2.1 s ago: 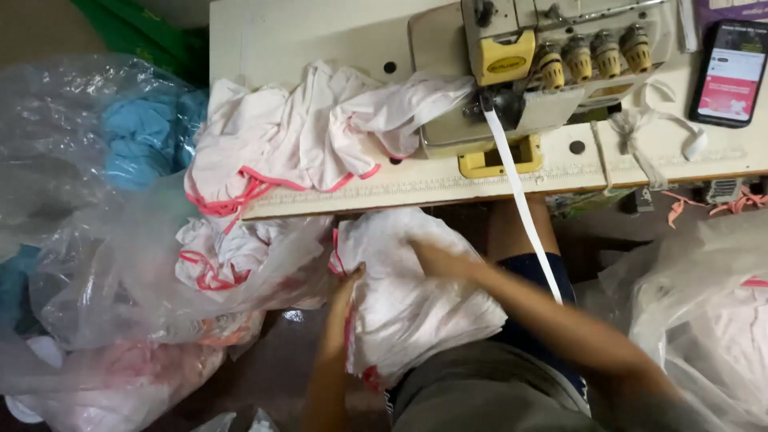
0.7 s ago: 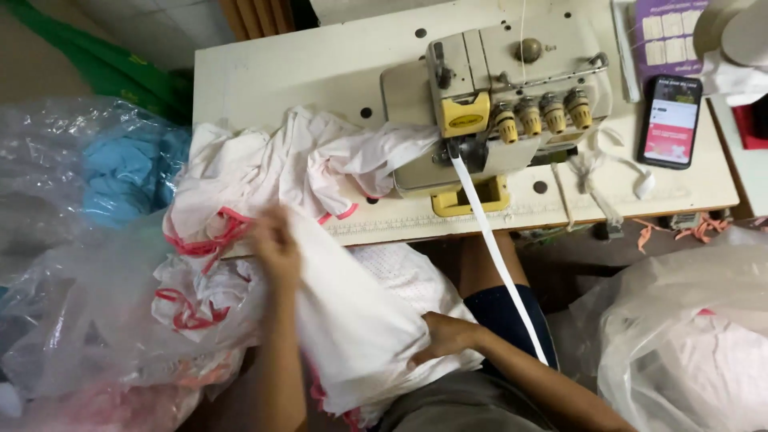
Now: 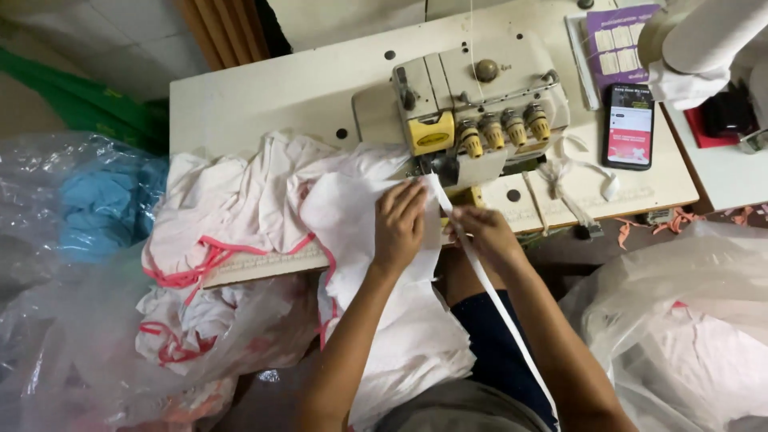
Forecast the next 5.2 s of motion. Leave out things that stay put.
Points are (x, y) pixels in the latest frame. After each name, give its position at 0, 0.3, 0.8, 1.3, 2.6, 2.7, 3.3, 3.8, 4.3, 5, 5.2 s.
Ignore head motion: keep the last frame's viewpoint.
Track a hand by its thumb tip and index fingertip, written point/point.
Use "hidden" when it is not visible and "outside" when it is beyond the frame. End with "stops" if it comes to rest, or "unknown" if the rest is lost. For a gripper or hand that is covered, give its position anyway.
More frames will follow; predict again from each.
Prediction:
white elastic strip: (463, 240) (450, 235) (448, 267) (450, 262) (459, 240) (453, 231) (450, 226) (444, 183) (482, 263) (492, 224) (445, 220)
white garment with pink trim: (366, 246) (367, 245) (385, 253) (385, 259) (379, 213) (374, 217) (378, 222) (356, 175) (320, 149) (280, 157) (280, 157)
left hand: (421, 205)/(427, 186) (424, 196)/(429, 182) (354, 260)/(329, 285) (311, 310)/(305, 331) (338, 289)/(330, 283) (361, 278)/(344, 295) (314, 276)/(318, 285) (279, 195)/(279, 203) (276, 167)/(243, 158) (395, 262)/(398, 263) (395, 272)/(395, 272)
right hand: (456, 212)/(445, 214) (459, 265)/(452, 270) (462, 344)/(466, 366) (465, 358)/(456, 355) (482, 313)/(477, 309) (462, 263)/(463, 274) (456, 288)/(457, 282) (440, 205)/(442, 200) (545, 391)/(541, 398) (572, 274)/(569, 273) (533, 296)/(531, 277)

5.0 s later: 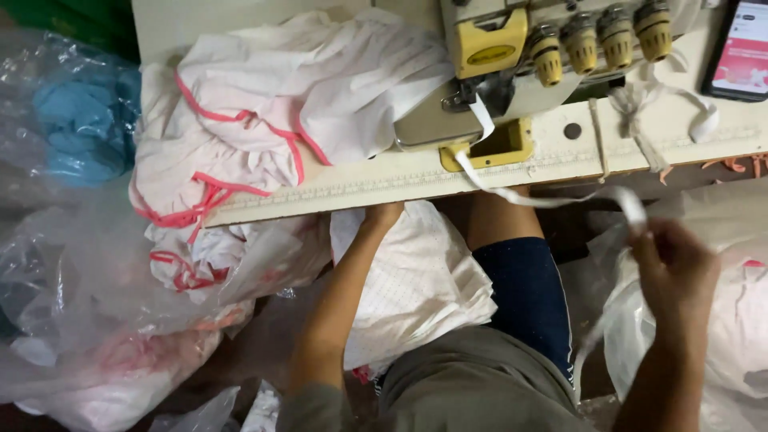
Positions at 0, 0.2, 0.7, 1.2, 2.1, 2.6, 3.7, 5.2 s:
white elastic strip: (588, 196) (528, 194) (528, 194) (533, 151) (481, 195) (506, 206) (483, 177) (505, 206)
white garment with pink trim: (414, 276) (416, 280) (384, 241) (401, 208) (418, 188) (432, 186) (418, 136) (369, 41)
left hand: (417, 200)/(420, 200) (416, 210)/(415, 210) (361, 82)/(356, 71) (467, 139)/(469, 128) (371, 225)/(368, 218) (317, 233)/(315, 244) (371, 225)/(360, 228) (322, 82)/(295, 57)
right hand: (639, 233)/(635, 232) (585, 256)/(589, 236) (428, 323)/(466, 329) (502, 141)/(492, 147) (470, 262)/(473, 265) (497, 285)/(488, 282) (483, 219)/(499, 190) (533, 308)/(526, 313)

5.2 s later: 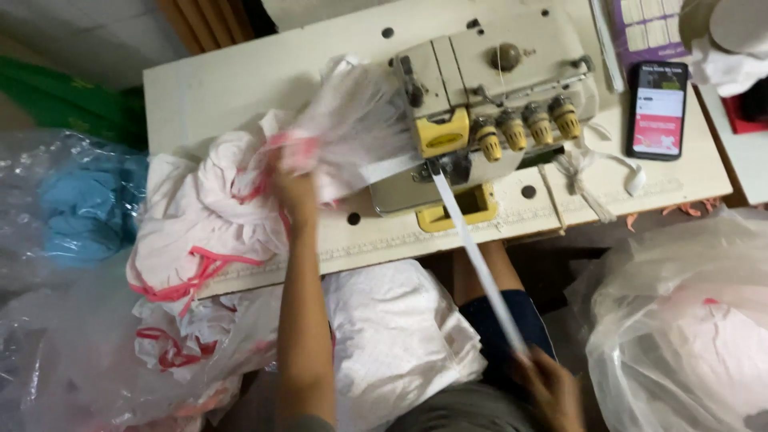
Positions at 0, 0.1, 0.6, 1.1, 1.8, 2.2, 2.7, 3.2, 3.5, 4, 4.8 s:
white elastic strip: (478, 262) (491, 269) (529, 233) (486, 263) (486, 263) (460, 229) (455, 257) (445, 246) (459, 268) (463, 247) (451, 236)
white garment with pink trim: (342, 138) (306, 147) (293, 163) stops
white garment with pink trim: (402, 336) (402, 336) (400, 342) (407, 334) (360, 294) (360, 253) (367, 235) (384, 238) (388, 264) (369, 232) (368, 207)
left hand: (307, 163)/(284, 145) (244, 178)/(200, 182) (394, 285)/(401, 289) (405, 284)/(409, 284) (324, 194)/(326, 184) (420, 194)/(423, 191) (426, 198)/(429, 178) (361, 292)/(346, 304) (311, 322)/(311, 334) (271, 244)/(268, 251) (359, 288)/(339, 296)
right hand: (517, 359)/(512, 364) (562, 400)/(576, 427) (566, 253)/(553, 254) (473, 300)/(471, 300) (412, 386)/(446, 378) (455, 228)/(465, 204) (467, 303)/(450, 302) (446, 302)/(440, 296) (478, 360)/(468, 363) (466, 293)/(458, 275) (460, 277)/(468, 249)

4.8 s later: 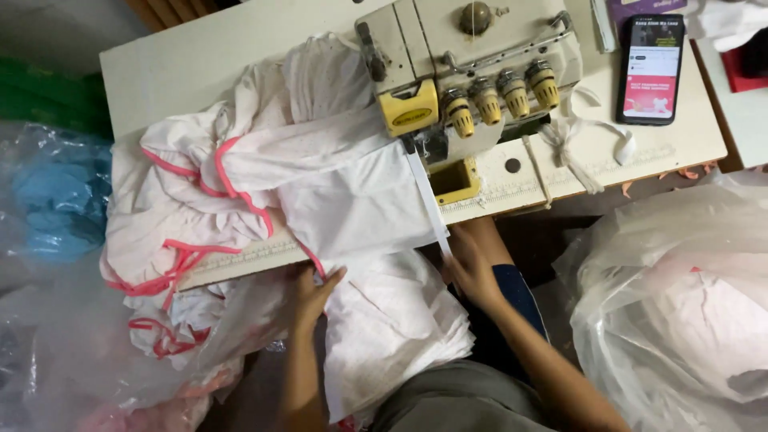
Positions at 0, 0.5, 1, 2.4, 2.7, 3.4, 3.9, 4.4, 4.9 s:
white elastic strip: (432, 214) (428, 228) (418, 183) (538, 224) (492, 265) (444, 220) (429, 210) (441, 234) (439, 249)
white garment with pink trim: (348, 186) (350, 217) (316, 175) (226, 170) stops
white garment with pink trim: (390, 324) (390, 324) (390, 324) (395, 320) (392, 316) (359, 247) (329, 229) (364, 218) (365, 239)
left hand: (344, 270)/(324, 278) (290, 282)/(294, 288) (244, 208)/(247, 225) (390, 261)/(388, 253) (396, 255)/(397, 256) (376, 160)/(379, 160) (397, 180)/(401, 162) (321, 251)/(305, 284) (296, 303)/(297, 312)
right hand: (445, 254)/(454, 225) (450, 286)/(441, 291) (426, 200)/(423, 191) (656, 289)/(635, 274) (521, 306)/(538, 268) (465, 291)/(476, 284) (445, 239)/(436, 249) (465, 309)/(462, 293) (466, 345)/(444, 327)

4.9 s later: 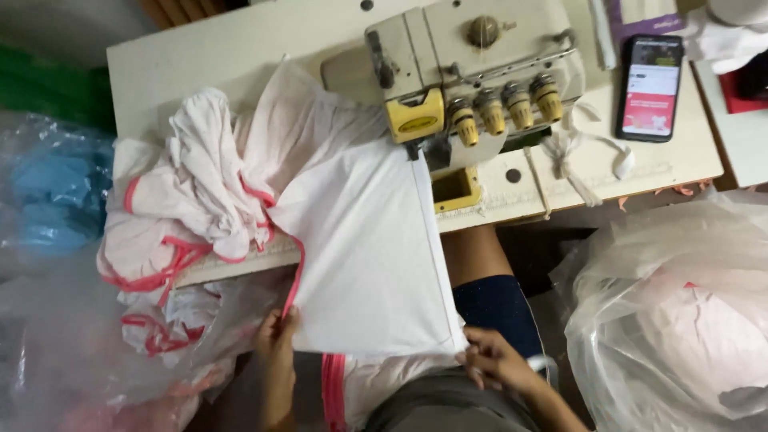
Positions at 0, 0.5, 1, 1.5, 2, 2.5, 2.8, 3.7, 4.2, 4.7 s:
white elastic strip: (439, 258) (434, 233) (429, 215) (435, 211) (439, 239) (434, 231) (438, 242) (428, 217) (479, 251) (503, 245)
white garment with pink trim: (234, 162) (234, 162) (234, 162) (234, 162) (234, 162) (234, 162) (234, 162) (234, 162) (111, 227) (124, 236)
white garment with pink trim: (366, 246) (348, 218) (334, 192) (344, 199) (345, 196) (350, 214) (354, 237) (301, 161) (222, 200) (207, 196)
white garment with pink trim: hidden (388, 367) (388, 367) (388, 367) (388, 367) (388, 367) (388, 367) (388, 367) (388, 367) (379, 327)
left hand: (294, 308)/(295, 317) (259, 236)/(260, 244) (233, 214)/(228, 218) (365, 282)/(363, 284) (321, 275)/(317, 268) (321, 290)/(306, 289) (287, 290)/(291, 305) (233, 176)/(242, 168) (284, 235)/(279, 230) (408, 256)/(407, 257)
right hand: (464, 355)/(443, 337) (445, 289)/(439, 275) (437, 259)/(432, 260) (431, 224)/(432, 216) (456, 293)/(450, 304) (445, 283)/(443, 288) (452, 310)/(452, 333) (439, 265)/(427, 272) (529, 333)/(536, 359) (557, 279)/(560, 272)

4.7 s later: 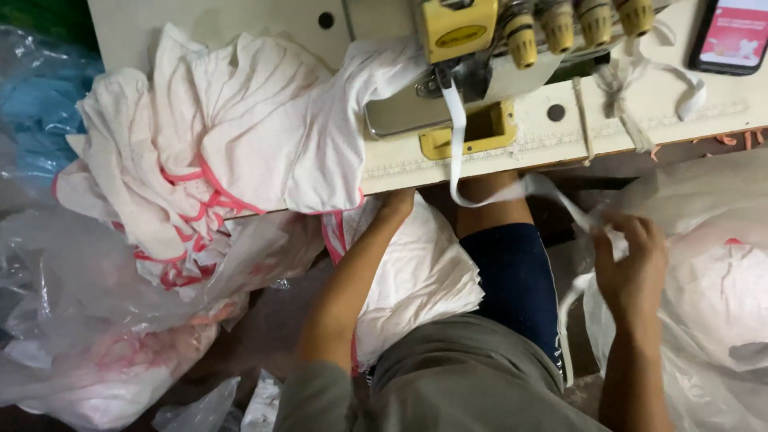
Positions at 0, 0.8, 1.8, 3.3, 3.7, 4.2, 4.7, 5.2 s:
white elastic strip: (540, 187) (528, 193) (467, 192) (456, 144) (461, 170) (464, 185) (458, 134) (472, 183)
white garment with pink trim: (408, 270) (383, 217) (466, 180) (396, 111) (392, 128) (390, 163) (345, 109) (341, 93)
left hand: (430, 196)/(429, 197) (422, 96)/(415, 100) (372, 156)/(372, 139) (190, 82)/(187, 77) (349, 216)/(340, 211) (306, 229)/(303, 243) (264, 143)/(263, 157) (324, 73)/(313, 63)
right hand: (601, 227)/(605, 219) (453, 258)/(470, 255) (486, 270)/(480, 284) (464, 185)/(463, 169) (476, 215)/(483, 194) (476, 255)/(467, 261) (464, 162)/(458, 151) (500, 276)/(493, 281)

